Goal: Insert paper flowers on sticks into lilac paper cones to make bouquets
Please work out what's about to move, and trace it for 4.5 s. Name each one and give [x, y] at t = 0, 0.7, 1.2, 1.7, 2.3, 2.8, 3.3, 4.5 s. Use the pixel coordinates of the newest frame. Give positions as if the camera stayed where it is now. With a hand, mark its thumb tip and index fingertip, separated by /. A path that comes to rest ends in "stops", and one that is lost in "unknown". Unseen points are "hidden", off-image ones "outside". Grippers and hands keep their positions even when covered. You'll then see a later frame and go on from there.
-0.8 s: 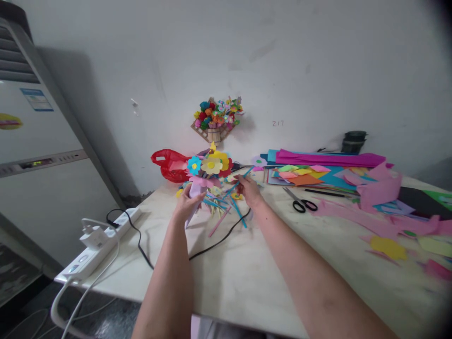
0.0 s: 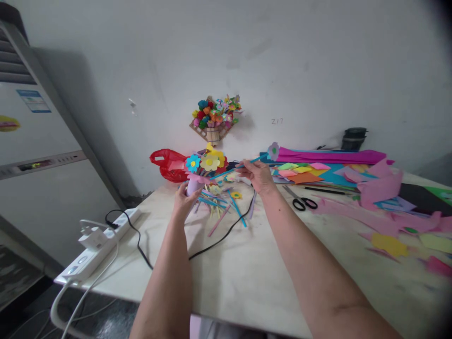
lilac paper cone bouquet: [197, 182] [195, 181] [198, 181] [200, 181] [201, 182] [210, 187] hidden [212, 192]
lilac paper flower on blue stick: [251, 164] [253, 153] [248, 153] [239, 157] [237, 159] [250, 155] [250, 170] [247, 193]
left hand: [201, 189]/[194, 185] [201, 189]/[191, 182] [202, 189]/[195, 184] [205, 189]/[198, 186] [205, 189]/[199, 186] [211, 192]/[205, 189] unknown
right hand: [243, 161]/[242, 164] [248, 149]/[247, 154] [238, 151]/[238, 157] [229, 156]/[231, 164] [227, 158]/[230, 166] [242, 151]/[243, 160] [246, 166]/[248, 171] [238, 189]/[249, 196]

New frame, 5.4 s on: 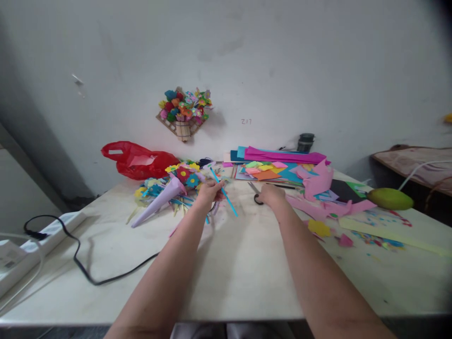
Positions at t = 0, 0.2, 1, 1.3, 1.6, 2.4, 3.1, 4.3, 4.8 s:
lilac paper flower on blue stick: [221, 187] [224, 190] [196, 179] [192, 179] [191, 179] [195, 180] [197, 180] [195, 180] [198, 177]
black-handled scissors: [258, 194] [258, 194] [238, 191] [235, 194] [234, 196] [229, 198] [230, 198] [232, 197] [246, 192]
left hand: [228, 180]/[222, 188] [229, 182]/[227, 188] [198, 172]/[196, 179] [193, 171]/[192, 179] [190, 172]/[189, 179] [196, 176]/[194, 182] [198, 175]/[195, 182] [200, 176]/[197, 182] [205, 175]/[203, 182]
right hand: [260, 198]/[262, 192] [259, 198]/[259, 192] [234, 192]/[235, 195] [232, 193]/[232, 198] [231, 195]/[229, 200] [226, 201]/[231, 204] [225, 201]/[225, 202] [225, 201]/[227, 203] [241, 195]/[247, 195]

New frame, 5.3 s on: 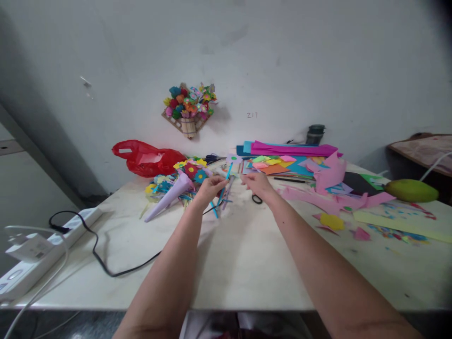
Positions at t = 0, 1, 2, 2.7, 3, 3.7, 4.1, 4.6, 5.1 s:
lilac paper cone bouquet: [181, 185] [182, 183] [186, 173] [190, 175] stops
lilac paper flower on blue stick: [227, 179] [221, 176] [224, 157] [222, 158] [221, 158] [217, 159] stops
left hand: [231, 181]/[226, 187] [190, 191]/[178, 179] [190, 182]/[186, 177] [192, 183]/[186, 174] [193, 184]/[187, 173] [193, 185]/[189, 175] [193, 185]/[188, 174] [193, 185]/[190, 176] [197, 189]/[190, 175]
right hand: [241, 179]/[241, 184] [220, 172]/[223, 174] [225, 152]/[228, 157] [219, 155]/[221, 163] [219, 155]/[221, 162] [215, 156]/[217, 167] [214, 158]/[217, 168] [211, 157]/[212, 159] [213, 160]/[215, 162]

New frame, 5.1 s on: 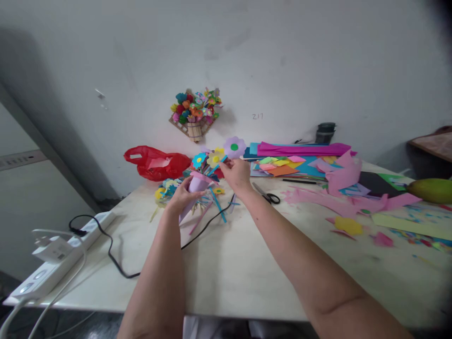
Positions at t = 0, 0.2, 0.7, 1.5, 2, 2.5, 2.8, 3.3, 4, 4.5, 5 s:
lilac paper flower on blue stick: [224, 160] [224, 163] [225, 161] [224, 159] [224, 158] [224, 160] [221, 163] [218, 169] [217, 169] [214, 172] [209, 175]
right hand: [220, 163]/[222, 165] [217, 164]/[220, 167] [214, 165]/[217, 174] [217, 164]/[220, 171] [217, 165]/[220, 168] [216, 166]/[217, 169] [216, 166]/[218, 168] [214, 172]/[216, 171] [209, 175]/[214, 176] [209, 178]/[214, 184] [209, 179]/[210, 182]

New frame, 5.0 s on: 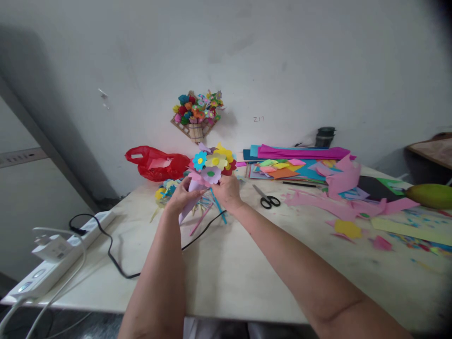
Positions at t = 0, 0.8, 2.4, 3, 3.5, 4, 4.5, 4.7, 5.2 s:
lilac paper cone bouquet: [199, 180] [200, 181] [202, 180] [199, 179] [190, 175] [177, 172] [162, 174] [168, 171] [187, 169]
lilac paper flower on blue stick: [210, 176] [217, 170] [213, 179] [207, 181] [195, 177] [167, 175] hidden hidden hidden
left hand: [204, 191]/[200, 180] [206, 192]/[201, 181] [204, 191]/[197, 185] [201, 188]/[195, 181] [193, 183]/[189, 178] [183, 177]/[180, 173] [170, 173]/[167, 167] [173, 175]/[172, 169] [197, 178]/[194, 173]
right hand: [210, 181]/[212, 183] [210, 177]/[212, 181] [206, 186]/[206, 184] [200, 190]/[206, 198] [198, 186]/[203, 202] [197, 191]/[197, 188] [204, 191]/[203, 191] [197, 198]/[201, 190] [196, 206]/[198, 205]

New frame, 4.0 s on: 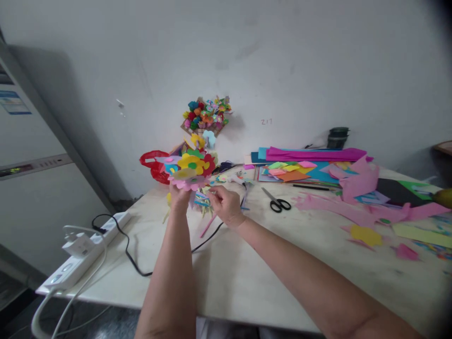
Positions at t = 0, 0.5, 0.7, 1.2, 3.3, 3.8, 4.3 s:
lilac paper cone bouquet: [188, 175] [174, 177] [180, 174] [198, 172] [200, 184] stops
paper flower on long blue stick: hidden hidden hidden hidden [230, 206] [233, 195] hidden
left hand: [194, 180]/[191, 177] [182, 176]/[179, 170] [185, 178]/[183, 172] [207, 181]/[205, 176] [206, 193]/[200, 190] stops
right hand: [208, 193]/[208, 191] [214, 194]/[212, 194] [207, 200]/[210, 193] [206, 208]/[208, 207] [232, 207]/[232, 206] [231, 198]/[229, 200] unknown

